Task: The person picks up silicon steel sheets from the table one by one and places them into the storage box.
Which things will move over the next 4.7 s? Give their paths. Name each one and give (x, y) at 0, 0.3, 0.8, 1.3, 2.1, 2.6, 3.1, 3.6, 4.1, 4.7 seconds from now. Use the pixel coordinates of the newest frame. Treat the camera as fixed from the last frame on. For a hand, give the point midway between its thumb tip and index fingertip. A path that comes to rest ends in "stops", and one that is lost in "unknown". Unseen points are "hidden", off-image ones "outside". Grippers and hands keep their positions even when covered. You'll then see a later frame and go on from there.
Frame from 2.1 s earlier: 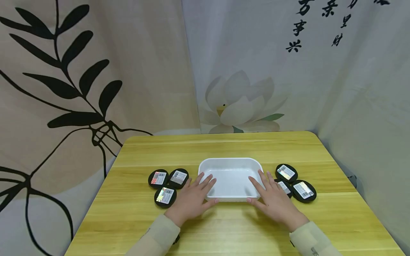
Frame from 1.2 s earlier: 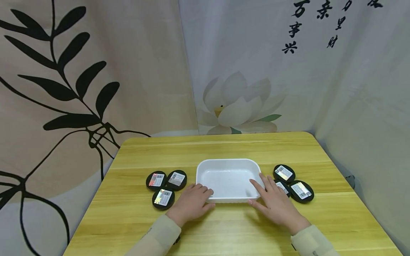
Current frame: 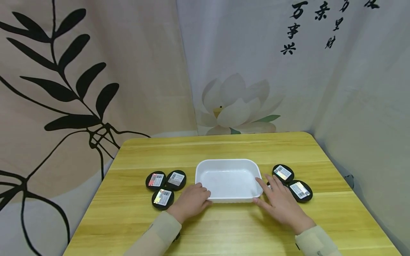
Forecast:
right hand: (251, 188) (256, 188) (259, 189) stops

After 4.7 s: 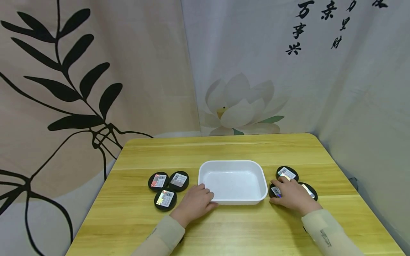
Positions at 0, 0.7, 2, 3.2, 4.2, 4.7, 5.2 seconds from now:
small black disc with barcode label: (279, 191) (279, 191) (279, 191) (279, 185) (277, 179) (271, 178) (266, 177)
right hand: (266, 191) (266, 191) (265, 190) (266, 183) (262, 177) (258, 176) (254, 176)

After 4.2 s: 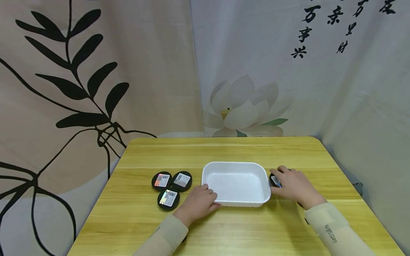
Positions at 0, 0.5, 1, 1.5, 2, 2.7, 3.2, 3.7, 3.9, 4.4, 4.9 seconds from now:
small black disc with barcode label: (280, 181) (275, 180) (270, 179) (266, 178) (262, 177) (254, 175) (249, 174) (247, 174) (245, 173) (241, 173) (238, 172)
right hand: (265, 179) (261, 178) (257, 177) (254, 177) (249, 175) (241, 174) (237, 173) (235, 173) (233, 173) (229, 172) (225, 173)

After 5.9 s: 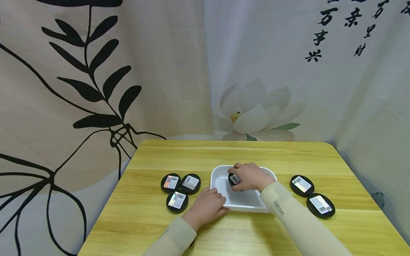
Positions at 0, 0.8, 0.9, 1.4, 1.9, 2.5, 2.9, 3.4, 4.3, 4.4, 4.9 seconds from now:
small black disc with barcode label: (238, 179) (233, 181) (232, 181) (230, 183) (229, 184) stops
right hand: (226, 181) (220, 183) (220, 183) (218, 184) (217, 186) (216, 186) (215, 187) (215, 187) (218, 183) (220, 182) (228, 181)

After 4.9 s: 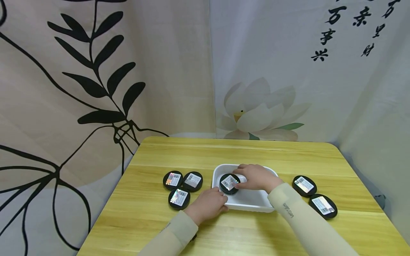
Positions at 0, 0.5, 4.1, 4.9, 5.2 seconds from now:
right hand: (230, 179) (237, 181) (289, 190) (306, 195) (309, 197)

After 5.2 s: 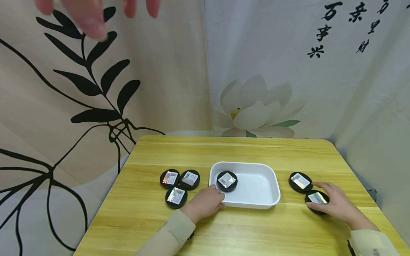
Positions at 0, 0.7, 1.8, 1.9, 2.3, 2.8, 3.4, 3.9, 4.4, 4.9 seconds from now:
black disc with barcode label: (318, 201) (319, 201) (319, 202) (319, 202) (322, 202) (324, 196) (322, 186) (319, 180) (313, 176) (301, 173)
right hand: (306, 193) (311, 199) (314, 201) (314, 201) (316, 202) (319, 195) (317, 186) (313, 180) (306, 175) (296, 172)

